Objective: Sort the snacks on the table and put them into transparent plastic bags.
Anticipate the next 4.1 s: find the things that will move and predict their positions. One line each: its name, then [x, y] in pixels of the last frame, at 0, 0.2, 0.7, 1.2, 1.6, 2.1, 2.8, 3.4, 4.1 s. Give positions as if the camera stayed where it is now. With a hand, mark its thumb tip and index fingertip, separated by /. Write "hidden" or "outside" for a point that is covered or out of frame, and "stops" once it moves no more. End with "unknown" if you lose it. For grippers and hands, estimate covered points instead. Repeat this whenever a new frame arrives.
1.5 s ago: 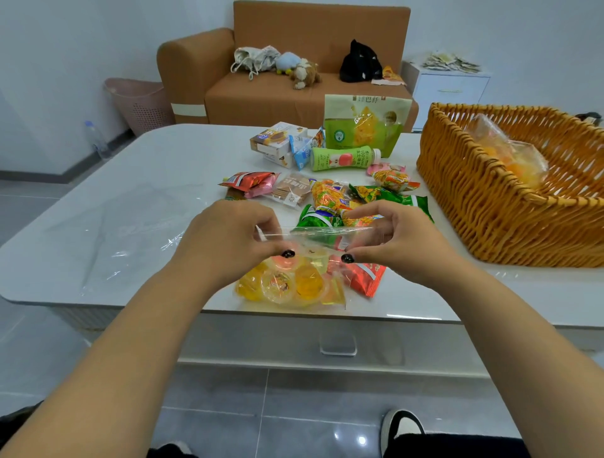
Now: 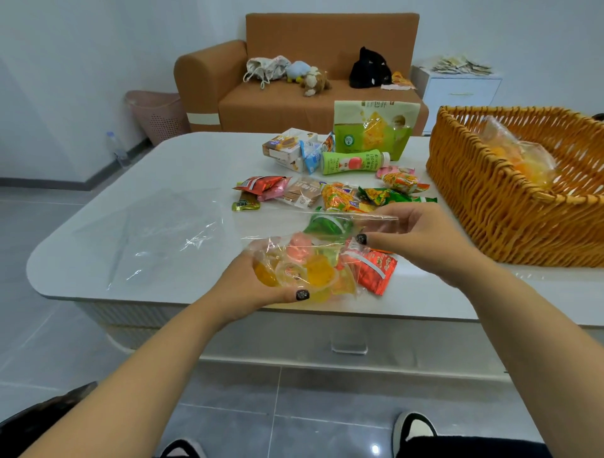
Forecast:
clear bag of jelly cups: [307, 263] [312, 268] [320, 296] [310, 270] [306, 262] [301, 262] [303, 271] [308, 277] [304, 277]
left hand: [308, 297]/[288, 243] [313, 300]/[293, 244] [315, 313]/[298, 273] [302, 287]/[287, 260] [297, 283]/[283, 254] [292, 297]/[278, 250] [303, 302]/[286, 254] [309, 314]/[292, 257] [302, 308]/[284, 256]
right hand: [363, 239]/[359, 222] [359, 261]/[355, 225] [413, 233]/[405, 243] [387, 233]/[388, 238] [372, 231]/[380, 234] [350, 241]/[352, 219] [354, 249]/[353, 228] [334, 258]/[337, 235] [340, 261]/[345, 237]

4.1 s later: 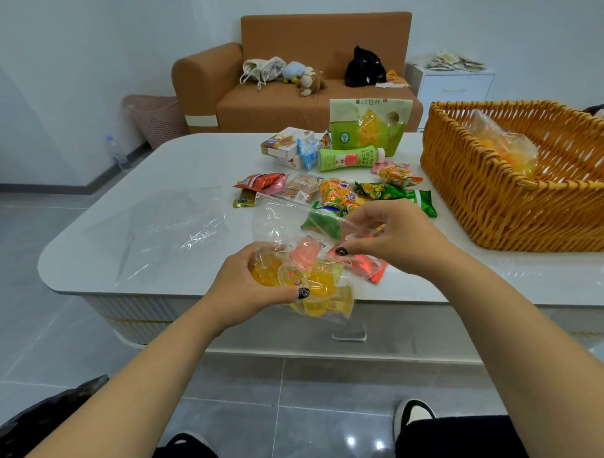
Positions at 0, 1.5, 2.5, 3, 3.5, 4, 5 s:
clear bag of jelly cups: [304, 264] [334, 270] [514, 222] outside outside [601, 141] [553, 175]
left hand: [303, 293]/[285, 246] [324, 296]/[317, 247] [474, 249]/[478, 195] [537, 226]/[532, 184] [543, 215]/[538, 195] [516, 234]/[520, 187] [477, 228]/[479, 196]
right hand: [337, 248]/[342, 226] [345, 255]/[344, 251] [563, 179]/[552, 183] outside outside outside [600, 149]/[589, 125]

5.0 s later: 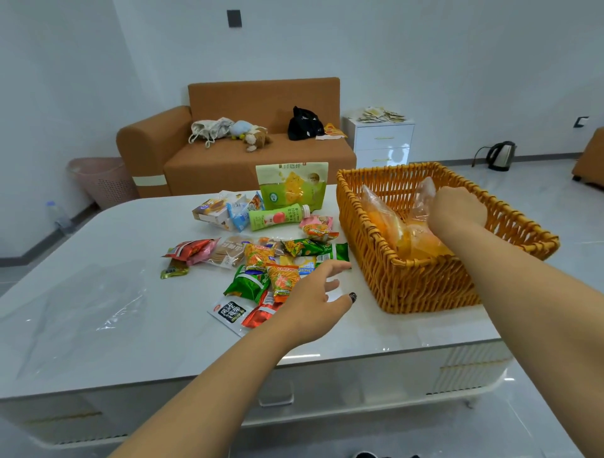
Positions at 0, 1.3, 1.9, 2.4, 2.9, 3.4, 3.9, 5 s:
clear bag of jelly cups: [423, 231] [394, 232] stops
clear plastic bag with white lettering: [80, 316] [80, 316] [80, 316] [72, 305] [98, 300] [149, 345] [182, 353] hidden
clear plastic bag: [71, 312] [71, 312] [71, 312] [66, 302] [85, 277] [90, 279] [1, 300] [66, 278]
left hand: [352, 293]/[353, 262] [267, 354]/[267, 328] [96, 342]/[103, 325] [59, 331]/[78, 327] [23, 304]/[28, 297] [54, 304]/[69, 291] outside [11, 291]/[22, 285]
right hand: [448, 210]/[440, 191] [306, 311]/[301, 293] [220, 334]/[218, 319] [228, 341]/[229, 329] [222, 351]/[237, 339] [200, 330]/[223, 317] [228, 339]/[225, 339] [188, 304]/[175, 322]

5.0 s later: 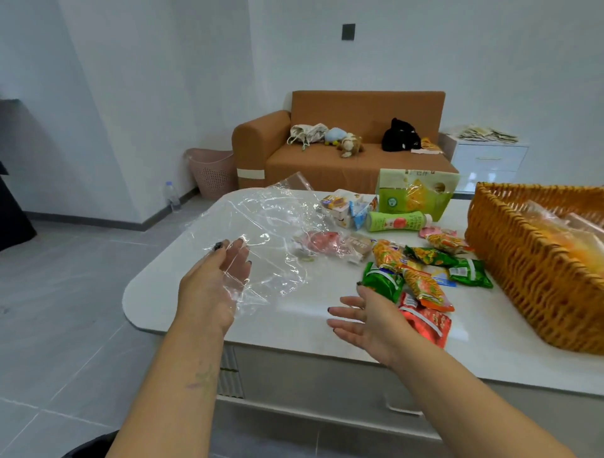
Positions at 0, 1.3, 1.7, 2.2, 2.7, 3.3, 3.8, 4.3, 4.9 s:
clear plastic bag with white lettering: hidden [398, 394] [416, 412] [396, 434] [396, 406] [384, 396] [390, 393] [399, 307] [481, 348]
clear plastic bag: [264, 241] [271, 283] stops
left hand: [231, 243]/[234, 240] [396, 371]/[411, 335] [390, 381]/[406, 336] [405, 404]/[406, 348] [385, 364]/[386, 359] [377, 344]/[383, 324] [388, 349]/[389, 315] [359, 364]/[335, 302] [367, 359]/[368, 311]
right hand: [353, 287]/[337, 302] [440, 329]/[423, 325] [428, 349]/[407, 344] [419, 349]/[406, 345] [433, 335]/[414, 322] [407, 362]/[382, 346] [402, 361]/[390, 356] [450, 322]/[443, 312] [438, 361]/[405, 334]

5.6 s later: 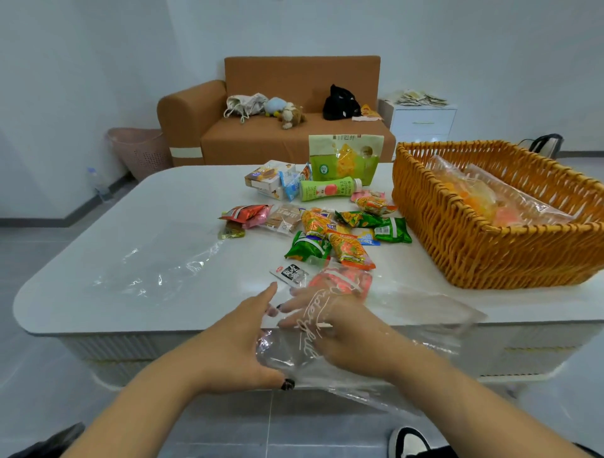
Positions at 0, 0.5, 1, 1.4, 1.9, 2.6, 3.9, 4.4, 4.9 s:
clear plastic bag with white lettering: [363, 340] [339, 321] [263, 243] [259, 244] [264, 242] [280, 254] [316, 290] [244, 237] [242, 211]
orange snack packet: [350, 250] [350, 250] [350, 250] [351, 243] [314, 244] [383, 250] [261, 305] [223, 273] [209, 260]
left hand: [293, 383]/[281, 277] [276, 365]/[268, 316] [248, 303]/[212, 275] [236, 296]/[198, 262] [245, 308]/[207, 260] [247, 314]/[226, 267] [259, 272]/[266, 272] [207, 259]/[214, 255] [188, 240]/[204, 240]
right hand: [305, 327]/[285, 326] [307, 297]/[291, 297] [354, 247]/[369, 239] [340, 263]/[367, 243] [350, 273]/[330, 235] [435, 242]/[381, 235] [297, 302]/[276, 283] [349, 240]/[345, 234] [304, 230]/[330, 232]

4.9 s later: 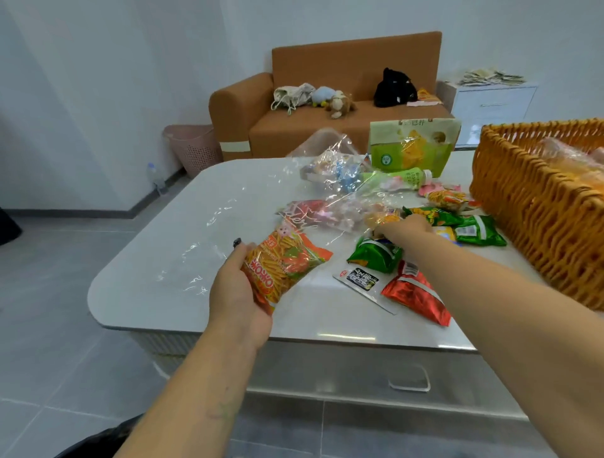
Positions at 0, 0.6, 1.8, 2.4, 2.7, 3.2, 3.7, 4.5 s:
clear plastic bag with white lettering: [311, 208] [357, 239] [430, 286] [444, 339] [436, 342] [367, 257] [341, 226] [325, 234]
orange snack packet: [281, 265] [313, 284] [361, 331] [369, 371] [362, 372] [331, 312] [319, 294] [306, 298]
yellow snack packet with purple ends: [384, 219] [500, 252] [450, 261] [397, 303] [383, 301] [322, 249] [304, 239] [274, 248]
small orange and green snack packet: [450, 198] [450, 198] [450, 198] [450, 198] [450, 198] [450, 198] [449, 196] [439, 224]
left hand: [253, 240]/[268, 239] [276, 242]/[300, 249] [329, 276]/[351, 276] [379, 306]/[359, 292] [366, 310]/[363, 298] [326, 254]/[322, 250] [302, 233]/[318, 240] [279, 239]/[291, 244]
right hand: [370, 228]/[399, 231] [486, 275]/[490, 247] [440, 286]/[446, 250] [395, 302]/[385, 276] [388, 296]/[387, 285] [424, 225]/[401, 231] [465, 202]/[462, 182] [464, 221]/[466, 214]

